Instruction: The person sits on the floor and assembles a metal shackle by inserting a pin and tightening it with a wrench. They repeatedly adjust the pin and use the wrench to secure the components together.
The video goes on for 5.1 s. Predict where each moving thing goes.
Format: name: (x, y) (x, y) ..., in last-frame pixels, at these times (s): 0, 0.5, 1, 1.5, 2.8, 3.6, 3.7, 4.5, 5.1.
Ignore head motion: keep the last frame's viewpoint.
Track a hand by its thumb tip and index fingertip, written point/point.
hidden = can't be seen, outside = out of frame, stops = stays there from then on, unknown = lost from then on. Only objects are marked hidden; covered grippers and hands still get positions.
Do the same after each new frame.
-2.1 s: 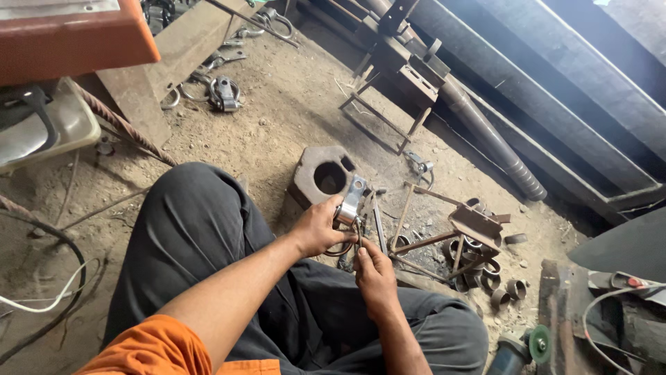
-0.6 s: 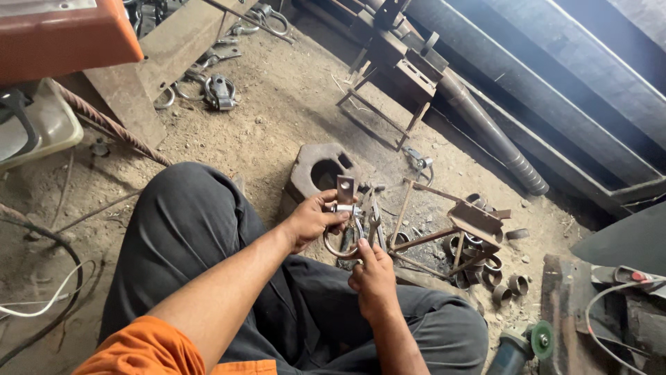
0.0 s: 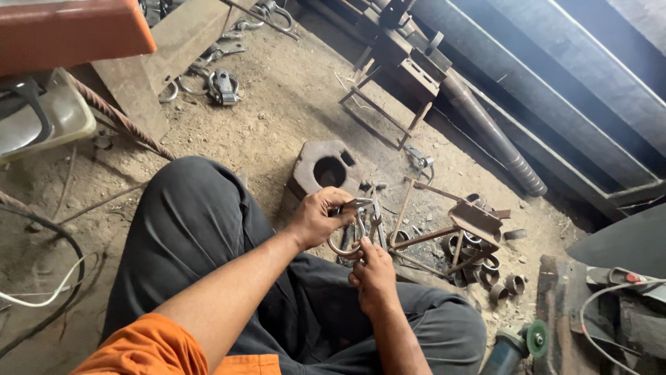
metal shackle with pin and flat strap: (349, 219) (336, 213) (343, 213) (346, 217) (336, 210) (341, 209) (341, 210) (341, 212) (336, 213)
open-ended steel wrench: (375, 235) (367, 234) (372, 234) (374, 236) (357, 235) (350, 237) (351, 238) (350, 235) (345, 235)
left hand: (355, 216)/(356, 206) (333, 184)/(340, 196) (347, 201)/(352, 193) (345, 198)/(354, 202) (333, 186)/(347, 204) (342, 191)/(350, 207) (343, 193)/(350, 210) (337, 192)/(339, 214) (333, 192)/(332, 216)
right hand: (367, 240)/(357, 247) (341, 246)/(347, 244) (359, 240)/(353, 243) (365, 238)/(358, 244) (360, 239)/(350, 235) (352, 245)/(345, 231) (350, 245)/(348, 228) (350, 242)/(354, 224) (347, 239)/(351, 222)

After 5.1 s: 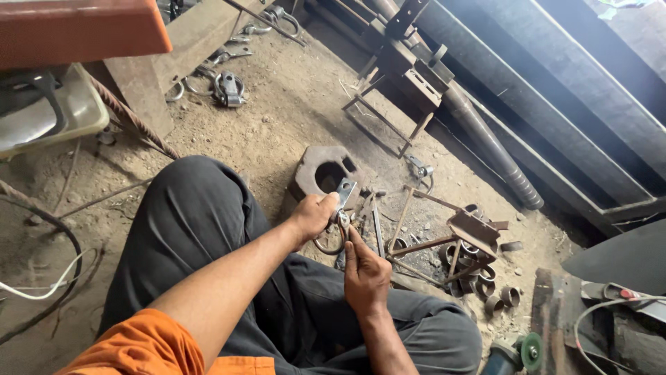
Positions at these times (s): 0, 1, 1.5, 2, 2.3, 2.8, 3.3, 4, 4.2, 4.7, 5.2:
metal shackle with pin and flat strap: (337, 216) (351, 225) (350, 231) (344, 223) (338, 210) (340, 207) (343, 212) (335, 209) (341, 207) (346, 216) (346, 215)
open-ended steel wrench: (347, 237) (363, 241) (366, 236) (359, 241) (378, 246) (365, 251) (361, 244) (356, 231) (463, 253) (392, 223) (371, 238)
left hand: (334, 194)/(333, 218) (336, 188)/(361, 205) (342, 235)/(358, 206) (346, 198)/(352, 220) (335, 184)/(348, 214) (333, 184)/(350, 208) (326, 177)/(357, 207) (320, 176)/(351, 204) (322, 173)/(353, 202) (336, 181)/(361, 212) (335, 183)/(358, 207)
right hand: (348, 241)/(353, 224) (370, 236)/(360, 235) (365, 237)/(356, 236) (358, 237)/(351, 233) (370, 252)/(370, 235) (362, 260)/(369, 247) (419, 253)/(425, 237) (353, 245)/(357, 251) (425, 256)/(411, 251) (380, 241)/(368, 242) (371, 246)/(361, 250)

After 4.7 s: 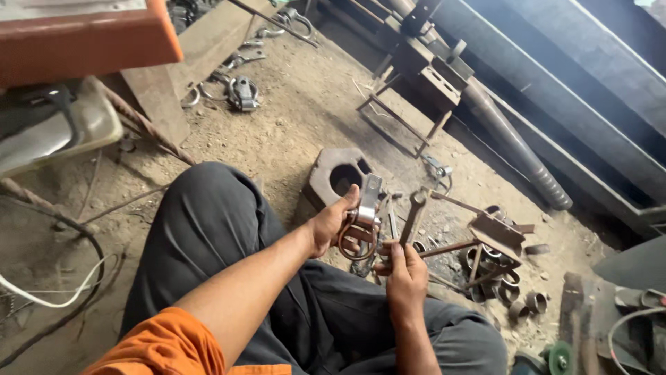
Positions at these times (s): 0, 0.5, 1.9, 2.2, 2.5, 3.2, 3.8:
metal shackle with pin and flat strap: (362, 219) (362, 218) (366, 246) (363, 247) (362, 236) (358, 217) (354, 198)
open-ended steel wrench: (409, 227) (388, 242) (405, 247) (402, 239) (406, 231) (392, 233) (381, 234)
left hand: (353, 184)/(377, 215) (352, 186)/(374, 210) (358, 251)/(379, 220) (369, 231)/(373, 218) (366, 220)/(372, 207) (360, 199)/(367, 220) (357, 190)/(363, 210)
right hand: (397, 245)/(384, 245) (387, 250)/(377, 254) (401, 253)/(389, 252) (396, 250)/(384, 247) (390, 247)/(379, 244) (381, 247)/(371, 242) (384, 246)/(367, 246)

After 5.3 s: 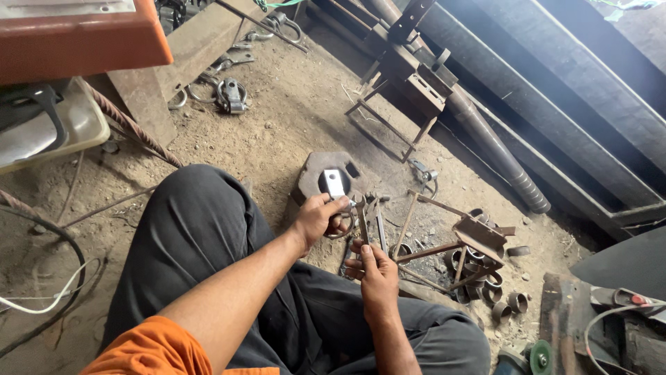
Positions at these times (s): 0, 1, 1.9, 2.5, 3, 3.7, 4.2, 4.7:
metal shackle with pin and flat strap: (337, 202) (338, 203) (335, 212) (339, 214) (346, 228) (343, 229) (350, 226) (352, 231)
open-ended steel wrench: (364, 231) (362, 228) (349, 236) (352, 236) (352, 246) (351, 248) (369, 242) (375, 246)
left hand: (346, 197)/(346, 207) (341, 193)/(350, 197) (336, 188)/(337, 209) (339, 194)/(335, 214) (350, 208)/(346, 227) (344, 204)/(340, 230) (330, 187)/(361, 206) (342, 231)/(362, 209)
right hand: (366, 247)/(354, 243) (362, 249)/(366, 232) (353, 256)/(358, 238) (359, 257)/(362, 239) (352, 253)/(360, 239) (350, 254)/(356, 249) (370, 247)/(362, 255) (373, 246)/(366, 257)

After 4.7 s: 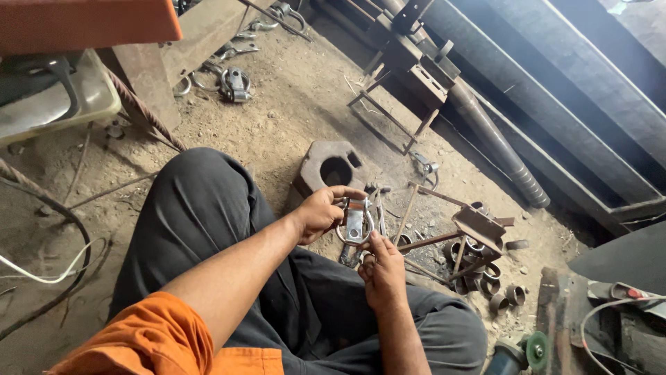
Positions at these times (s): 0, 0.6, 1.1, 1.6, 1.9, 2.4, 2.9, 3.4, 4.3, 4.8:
metal shackle with pin and flat strap: (355, 220) (348, 204) (339, 212) (346, 209) stops
open-ended steel wrench: (378, 234) (371, 231) (351, 229) (351, 232) (363, 233) stops
left hand: (345, 220)/(365, 198) (345, 181)/(354, 206) (345, 187)/(346, 205) (347, 190)/(348, 207) (358, 212)/(359, 215) (357, 233)/(357, 209) stops
right hand: (375, 234)/(368, 245) (363, 236)/(361, 239) (355, 236)/(352, 236) (349, 238)/(348, 240) (367, 236)/(356, 241) (367, 236)/(358, 249) (362, 236)/(352, 243) (358, 238)/(349, 236) stops

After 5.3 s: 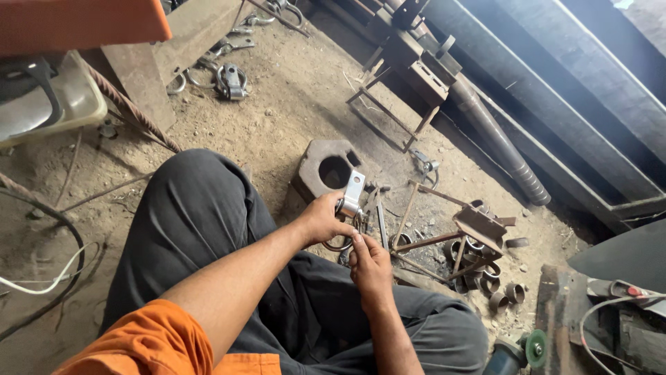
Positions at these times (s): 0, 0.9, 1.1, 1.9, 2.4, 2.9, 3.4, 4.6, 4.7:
open-ended steel wrench: (359, 233) (358, 231) (358, 232) (360, 230) (361, 229) (369, 231) (380, 229) (376, 229) (374, 229)
left hand: (353, 233)/(354, 205) (351, 232)/(349, 201) (352, 232)/(350, 205) (355, 230)/(348, 205) (354, 225)/(354, 205) (349, 190)/(358, 209) (350, 187)/(362, 208) (353, 197)/(356, 203) (345, 186)/(353, 203)
right hand: (356, 237)/(347, 236) (360, 239)/(351, 228) (359, 239)/(350, 228) (361, 237)/(351, 229) (358, 235)/(351, 230) (357, 237)/(354, 237) (368, 234)/(366, 235) (359, 236)/(360, 230) (354, 237)/(356, 230)

